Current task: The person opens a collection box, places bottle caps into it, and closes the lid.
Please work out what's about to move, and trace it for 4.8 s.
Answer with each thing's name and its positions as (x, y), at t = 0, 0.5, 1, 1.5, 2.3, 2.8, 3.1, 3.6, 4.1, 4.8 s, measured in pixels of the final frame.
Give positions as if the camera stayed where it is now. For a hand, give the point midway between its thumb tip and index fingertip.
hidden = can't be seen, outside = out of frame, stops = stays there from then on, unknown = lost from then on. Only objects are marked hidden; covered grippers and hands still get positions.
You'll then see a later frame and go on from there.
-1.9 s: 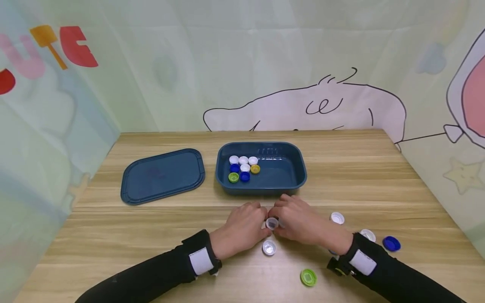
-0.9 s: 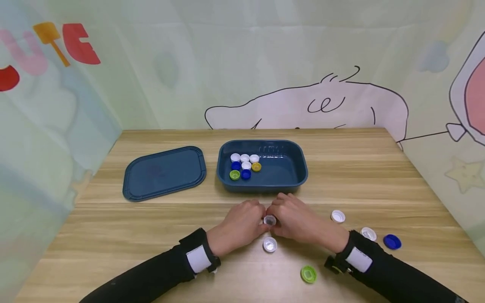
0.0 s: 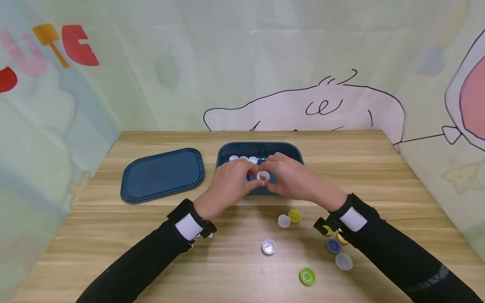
left hand: (266, 181) (259, 171) (257, 174) (258, 173) (258, 171) (269, 174) (268, 200) (270, 238) (273, 247) (269, 246)
right hand: (267, 180) (261, 173) (261, 173) (262, 174) (263, 174) (271, 174) (278, 197) (280, 238) (280, 251) (281, 248)

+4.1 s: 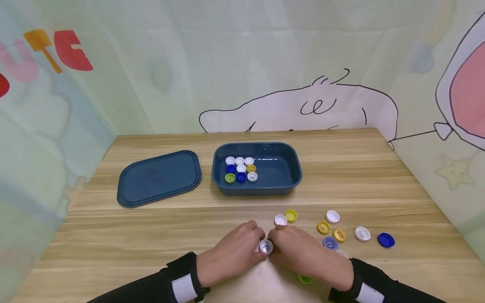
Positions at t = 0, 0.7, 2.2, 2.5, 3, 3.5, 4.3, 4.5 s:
white bottle cap: (266, 247) (265, 246) (263, 194) (263, 167) (259, 155) (260, 157) (258, 161) (259, 162)
left hand: (270, 247) (266, 246) (268, 197) (267, 169) (265, 155) (260, 160) stops
right hand: (277, 251) (278, 248) (269, 201) (268, 172) (265, 157) stops

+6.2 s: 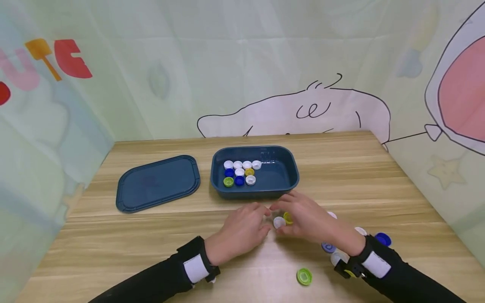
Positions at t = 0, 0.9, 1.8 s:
white bottle cap: (280, 222) (278, 221) (273, 201)
left hand: (275, 220) (278, 221) (276, 203)
right hand: (278, 219) (280, 222) (276, 204)

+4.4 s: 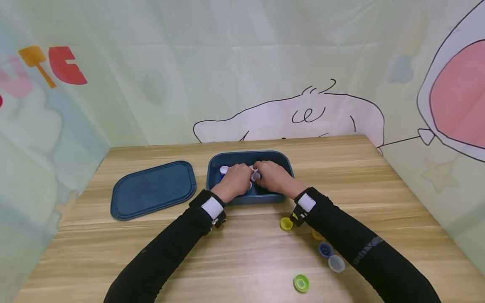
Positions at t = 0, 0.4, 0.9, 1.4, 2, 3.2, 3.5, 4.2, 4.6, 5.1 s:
yellow bottle cap: (286, 224) (286, 224) (286, 224) (286, 224) (286, 223) (281, 224) (278, 208) (261, 178) (258, 180) (257, 181)
left hand: (255, 179) (258, 173) (263, 184) (276, 217) (284, 223) (282, 224) (281, 209) (265, 179) (260, 181) (255, 184)
right hand: (260, 174) (260, 172) (267, 179) (285, 217) (293, 223) (283, 225) (280, 212) (265, 181) (263, 183) (261, 181)

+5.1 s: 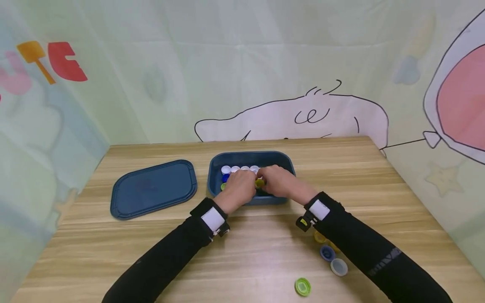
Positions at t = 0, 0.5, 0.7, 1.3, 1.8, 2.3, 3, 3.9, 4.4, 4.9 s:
green bottle cap: (302, 287) (302, 287) (302, 287) (302, 287) (302, 287) (302, 287) (296, 275) (272, 178) (266, 163) (264, 162)
left hand: (258, 185) (260, 184) (260, 183) (271, 192) (295, 267) (303, 287) (298, 277) (276, 181) (271, 166) (269, 163)
right hand: (264, 182) (265, 182) (265, 181) (278, 196) (299, 259) (310, 289) (301, 281) (276, 181) (271, 168) (269, 164)

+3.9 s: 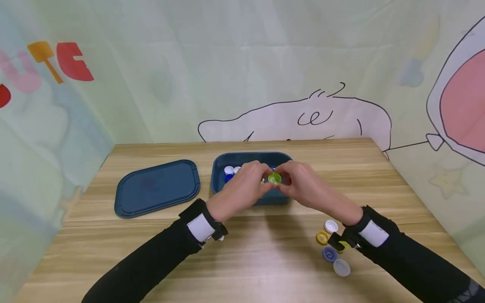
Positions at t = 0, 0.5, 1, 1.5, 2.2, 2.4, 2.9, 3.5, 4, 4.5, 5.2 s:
green bottle cap: (275, 178) (270, 163) (267, 162) (268, 167) stops
white bottle cap: (331, 226) (331, 226) (331, 226) (331, 226) (331, 226) (331, 226) (331, 226) (331, 226) (331, 226) (335, 225) (333, 209)
left hand: (279, 182) (274, 166) (272, 163) (268, 167) (267, 167) (268, 166) (284, 166) (321, 197) (335, 221) (334, 227) (332, 212)
right hand: (280, 182) (274, 168) (273, 164) (274, 170) (273, 172) (273, 171) (285, 170) (328, 203) (340, 221) (339, 227) (335, 213)

